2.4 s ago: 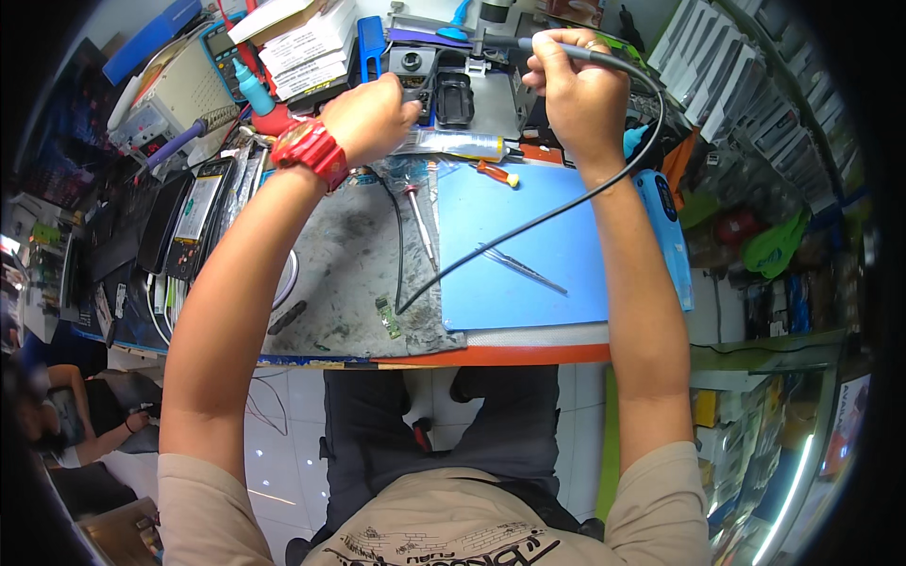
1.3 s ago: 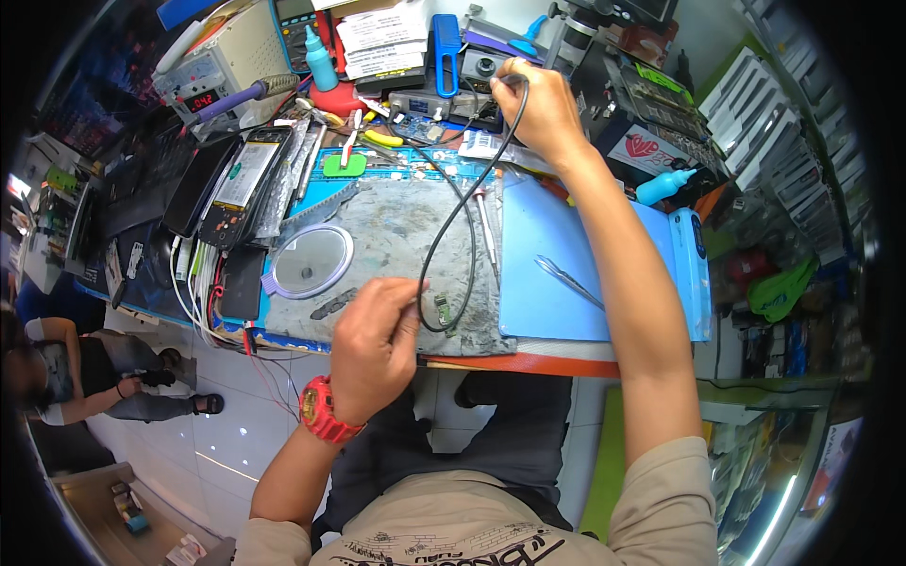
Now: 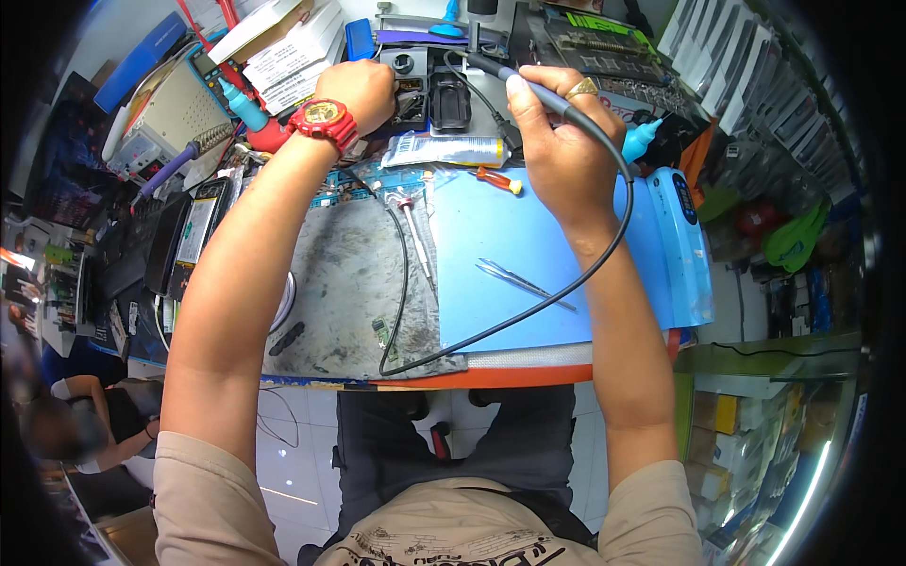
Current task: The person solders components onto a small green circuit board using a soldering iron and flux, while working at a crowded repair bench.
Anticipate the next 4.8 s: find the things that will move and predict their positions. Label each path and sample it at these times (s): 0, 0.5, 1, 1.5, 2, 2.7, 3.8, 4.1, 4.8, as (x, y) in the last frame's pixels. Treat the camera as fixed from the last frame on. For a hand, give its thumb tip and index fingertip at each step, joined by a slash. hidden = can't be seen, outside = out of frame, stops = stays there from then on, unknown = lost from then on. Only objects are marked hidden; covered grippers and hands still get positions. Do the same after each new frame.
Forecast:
grey-handled soldering iron: (521, 82) (547, 89) (551, 91) (544, 89) (538, 93) (534, 95) (485, 88) (439, 72) (440, 58)
left hand: (385, 92)/(378, 93) (382, 87)/(381, 86) (380, 82)/(381, 75) (287, 144)/(286, 151) (289, 210)/(298, 202) (261, 201)/(258, 188) (363, 335)/(367, 310) (369, 328)/(376, 296) (376, 344)/(392, 312)
right hand: (512, 81)/(521, 77) (535, 85)/(541, 76) (536, 86)/(541, 83) (544, 90)/(547, 87) (543, 97)/(545, 91) (538, 99)/(541, 94) (460, 88)/(465, 82) (417, 72)/(426, 70) (422, 66)/(430, 65)

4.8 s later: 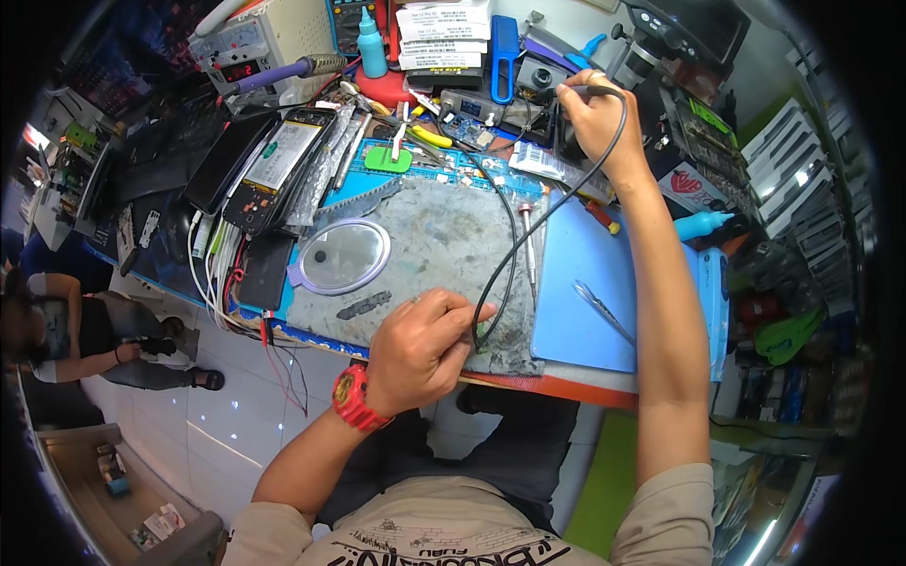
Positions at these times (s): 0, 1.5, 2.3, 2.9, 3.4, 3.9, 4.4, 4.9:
grey-handled soldering iron: (578, 89) (725, 355) (568, 391) (574, 383) (554, 402) stops
left hand: (454, 333)/(491, 307) (458, 340)/(463, 320) (456, 344)/(460, 336) stops
right hand: (562, 89)/(564, 90) (760, 322)/(747, 338) (538, 382)/(555, 369) (546, 379)/(555, 363) (522, 391)/(540, 380) stops

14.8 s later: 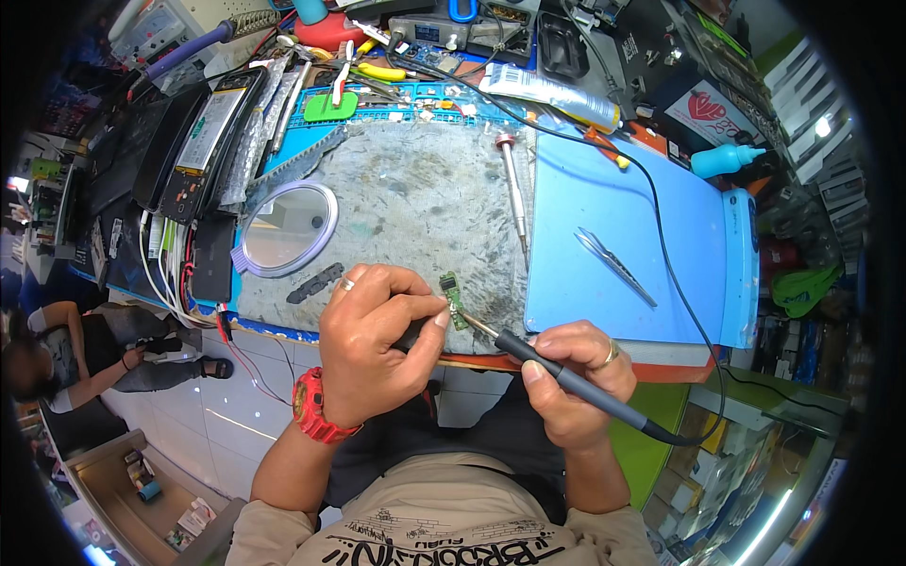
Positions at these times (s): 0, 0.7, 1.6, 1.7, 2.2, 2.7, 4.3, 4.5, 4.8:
right hand: (521, 362)/(542, 350) (516, 367)/(537, 353) (515, 368)/(535, 355) (514, 367)/(534, 354) (520, 366)/(539, 352) (520, 366)/(539, 351) (499, 359)/(533, 357) stops

